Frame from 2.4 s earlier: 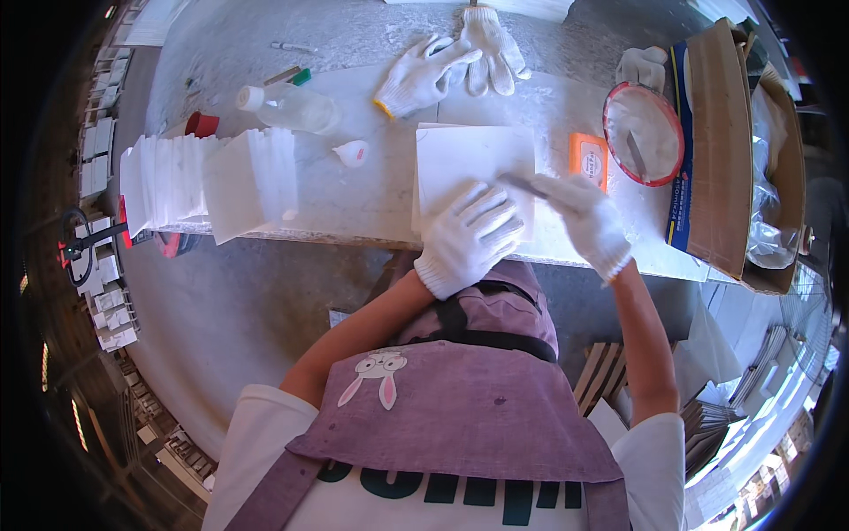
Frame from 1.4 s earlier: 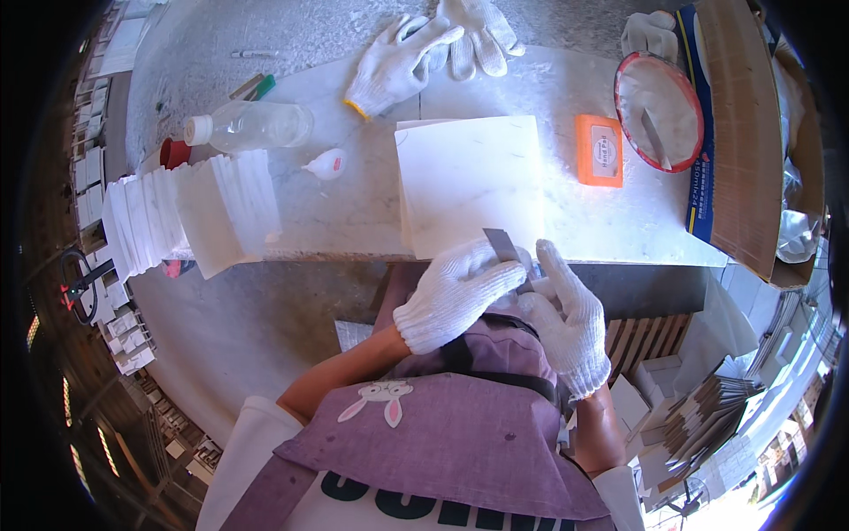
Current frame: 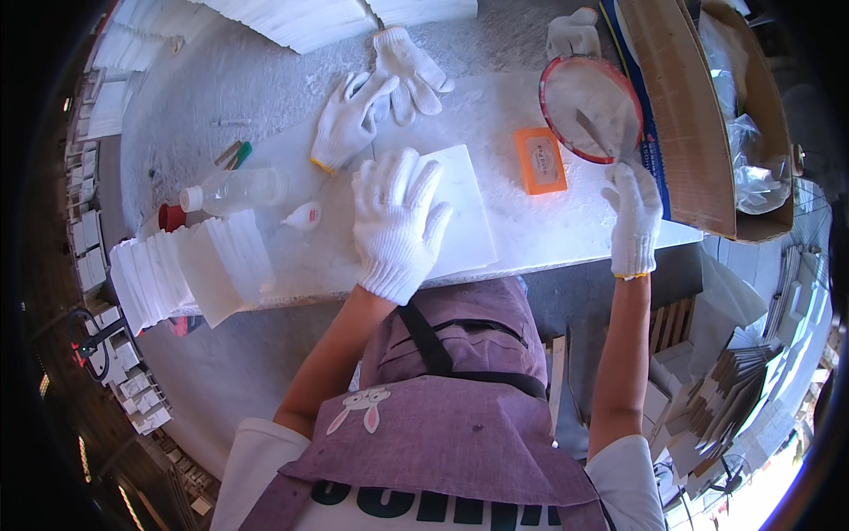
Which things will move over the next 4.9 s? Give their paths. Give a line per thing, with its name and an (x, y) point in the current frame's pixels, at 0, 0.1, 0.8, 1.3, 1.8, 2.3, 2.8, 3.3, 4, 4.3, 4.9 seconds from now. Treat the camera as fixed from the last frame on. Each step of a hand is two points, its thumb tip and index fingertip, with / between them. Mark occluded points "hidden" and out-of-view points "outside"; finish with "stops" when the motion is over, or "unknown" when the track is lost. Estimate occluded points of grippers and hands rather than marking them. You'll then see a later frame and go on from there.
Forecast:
flat metal scraper blade: (626, 149) (637, 148) (573, 138) (579, 139) (498, 163) (493, 157) (493, 150) (501, 146) (540, 195) (532, 193) (528, 193)
small white glue bottle with red label: (304, 216) (304, 216) (304, 216) (304, 216) (304, 216) (304, 216) (304, 216) (304, 216) (318, 206) (380, 176) (413, 155)
left hand: (440, 207)/(433, 167) (439, 195)/(429, 155) (439, 187)/(430, 152) (435, 184)/(428, 155) (423, 217)/(422, 194) (424, 221)/(421, 200) (424, 222)/(422, 201) (359, 252)/(332, 243) (332, 209)/(314, 199) (383, 186)/(371, 157) (399, 166)/(396, 142)
right hand: (627, 166)/(617, 162) (630, 171)/(626, 163) (590, 149)/(589, 141) (595, 158)/(591, 145) (520, 182)/(515, 163) (516, 177)/(513, 159) (515, 169)/(512, 152) (522, 169)/(520, 151) (554, 217)/(551, 201) (546, 214)/(541, 197) (543, 213)/(539, 198)

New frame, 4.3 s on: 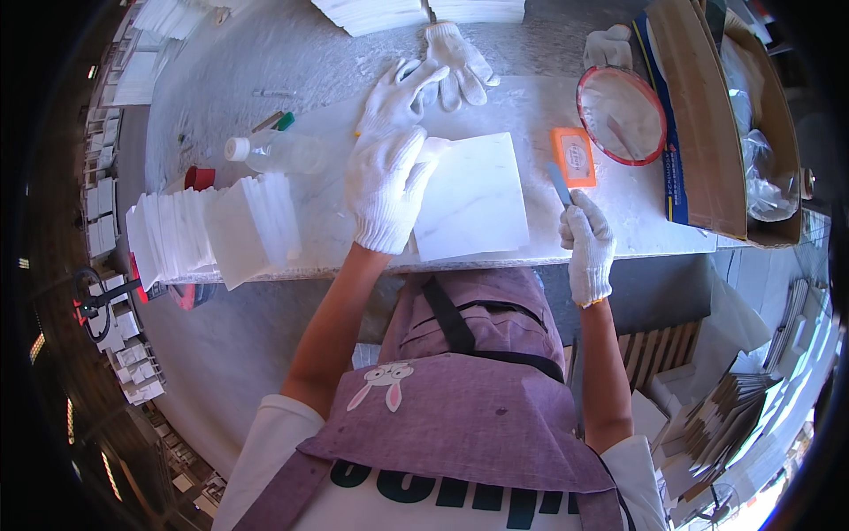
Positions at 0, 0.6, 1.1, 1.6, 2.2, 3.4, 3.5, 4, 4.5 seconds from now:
flat metal scraper blade: (562, 189) (558, 190) (557, 188) (557, 188) (565, 192) (558, 181) (554, 182) (503, 189) (540, 166)
small white glue bottle with red label: (430, 150) (461, 137) (464, 137) (464, 139) (408, 143) (343, 192) stops
left hand: (428, 163)/(421, 134) (444, 148)/(444, 124) (449, 147)/(456, 126) (449, 146)/(459, 127) (416, 161)/(390, 135) (357, 215)/(329, 207) (372, 227)/(344, 216) (431, 225)/(395, 204) (425, 218)/(394, 208)
right hand: (574, 209)/(570, 194) (571, 209)/(568, 195) (571, 208)/(567, 193) (570, 208)/(566, 194) (580, 215)/(576, 200) (577, 204)/(570, 188) (571, 206)/(564, 190) (523, 206)/(518, 189) (558, 191)/(552, 173)

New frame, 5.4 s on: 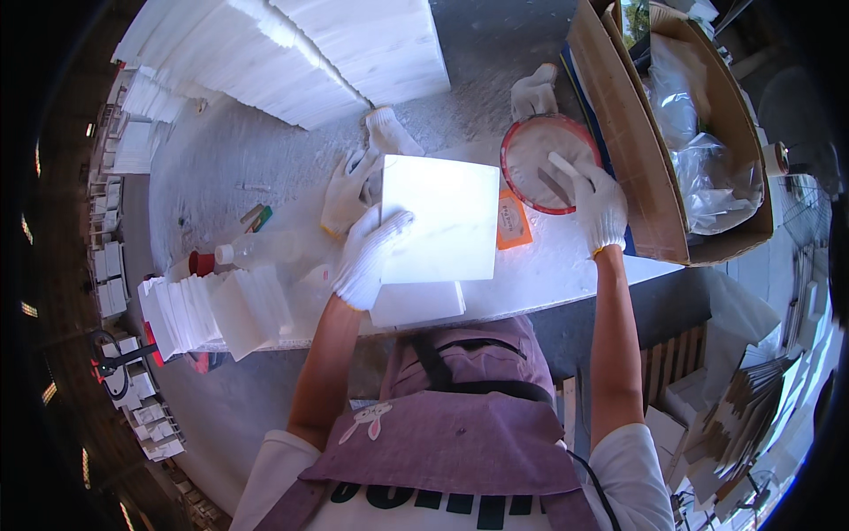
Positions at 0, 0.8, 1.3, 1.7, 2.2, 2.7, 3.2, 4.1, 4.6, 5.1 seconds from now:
white square marble tile: (439, 220) (467, 176) (482, 165) (464, 209) (429, 195) (408, 258) stops
flat metal scraper blade: (568, 169) (568, 173) (574, 155) (575, 194) (585, 177) (498, 234) (458, 236) (459, 251) (455, 247) (455, 242)
left hand: (405, 217)/(407, 211) (454, 166)/(455, 164) (480, 176)/(471, 164) (434, 234)/(451, 211) (393, 221)/(385, 200) (383, 232)/(382, 238) (401, 258)/(375, 229) (445, 302)/(441, 285) stops
right hand: (578, 170)/(574, 170) (577, 176)/(577, 173) (589, 177)/(590, 165) (592, 213)/(589, 199) (598, 202)/(592, 186) (516, 252)/(510, 234) (483, 240)/(472, 227) (483, 246)/(468, 235) stops

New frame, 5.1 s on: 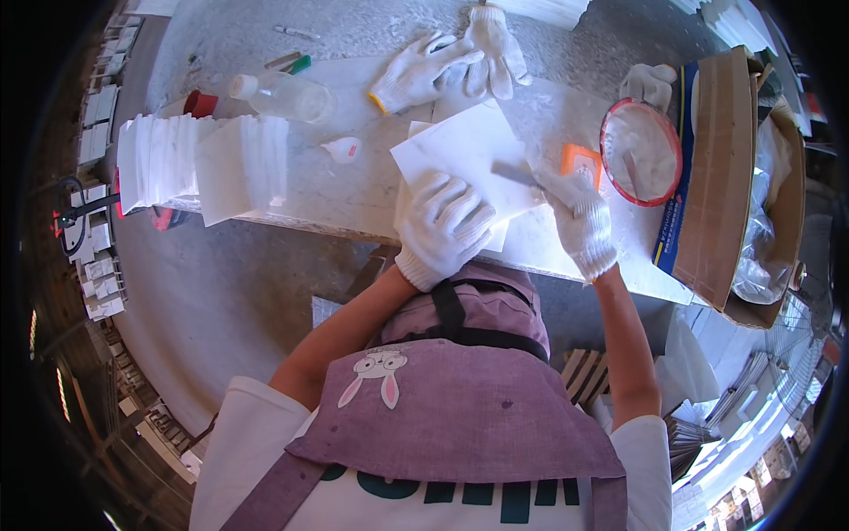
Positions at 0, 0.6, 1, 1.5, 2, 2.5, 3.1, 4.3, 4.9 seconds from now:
flat metal scraper blade: (520, 175) (523, 184) (519, 192) (518, 183) (534, 222) (570, 249) (562, 233) (558, 247) (566, 241)
flat metal scraper blade: (631, 175) (631, 175) (631, 175) (631, 175) (631, 175) (631, 175) (631, 175) (578, 236) (547, 240)
left hand: (484, 231)/(491, 214) (482, 230)/(490, 212) (483, 232)/(491, 213) (481, 232)/(490, 215) (483, 229)/(488, 211) (524, 290)/(526, 264) (550, 258)/(552, 253) (554, 253)/(549, 254) (552, 251)/(547, 252)
right hand: (550, 196)/(542, 175) (552, 199)/(541, 177) (548, 201)/(541, 182) (549, 198)/(537, 180) (563, 236)/(555, 213) (559, 282)/(566, 256) (616, 269)/(631, 252) (579, 261)/(583, 240) (553, 268)/(557, 246)

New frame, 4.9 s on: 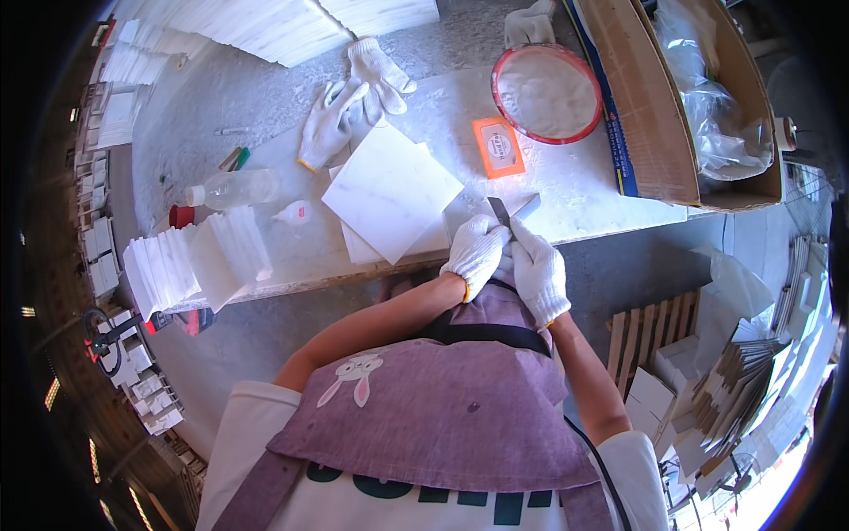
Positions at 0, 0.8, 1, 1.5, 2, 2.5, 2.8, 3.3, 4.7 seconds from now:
flat metal scraper blade: (504, 219) (510, 222) (533, 213) (541, 209) (523, 220) (539, 213) (525, 219) (541, 207) (544, 201)
right hand: (521, 243)/(518, 221) (535, 239)/(530, 221) (543, 233)/(537, 215) (547, 235)/(545, 214) (542, 240)/(540, 218) (550, 234)/(549, 214) (538, 243)/(535, 219) (540, 234)/(539, 214) (549, 228)/(545, 208)

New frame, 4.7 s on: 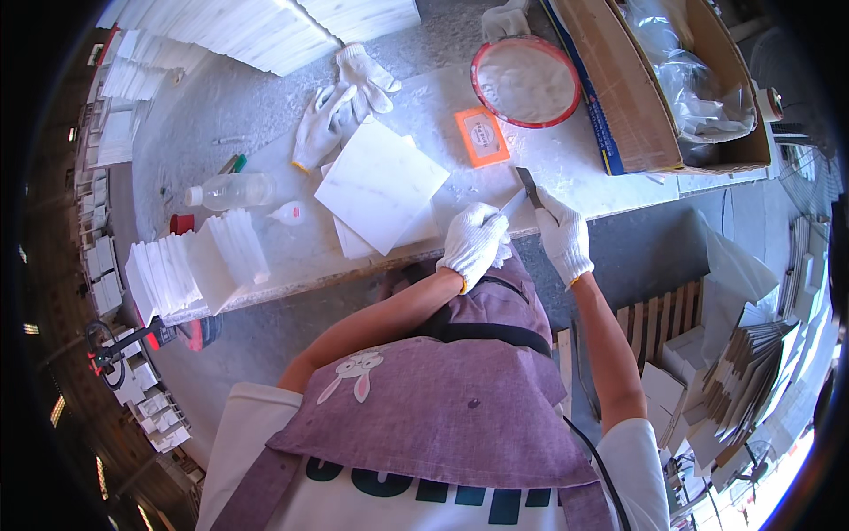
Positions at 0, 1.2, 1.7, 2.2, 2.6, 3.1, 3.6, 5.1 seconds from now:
flat metal scraper blade: (512, 203) (518, 209) (516, 217) (517, 219) (516, 220) (514, 222) (512, 223) (505, 219)
flat metal scraper blade: (531, 189) (540, 203) (533, 216) (534, 226) (533, 217) (519, 205) (515, 205) (523, 204)
left hand: (503, 219)/(503, 220) (497, 225)/(497, 219) (496, 237)/(500, 228) (501, 243)/(502, 232) (499, 245)/(502, 233) (490, 246)/(501, 232) (489, 248)/(499, 237) (492, 227)/(486, 224)
right hand: (538, 215)/(534, 197) (546, 228)/(542, 208) (548, 242)/(548, 223) (543, 241)/(544, 230) (545, 237)/(547, 234) (542, 232)/(543, 226) stops

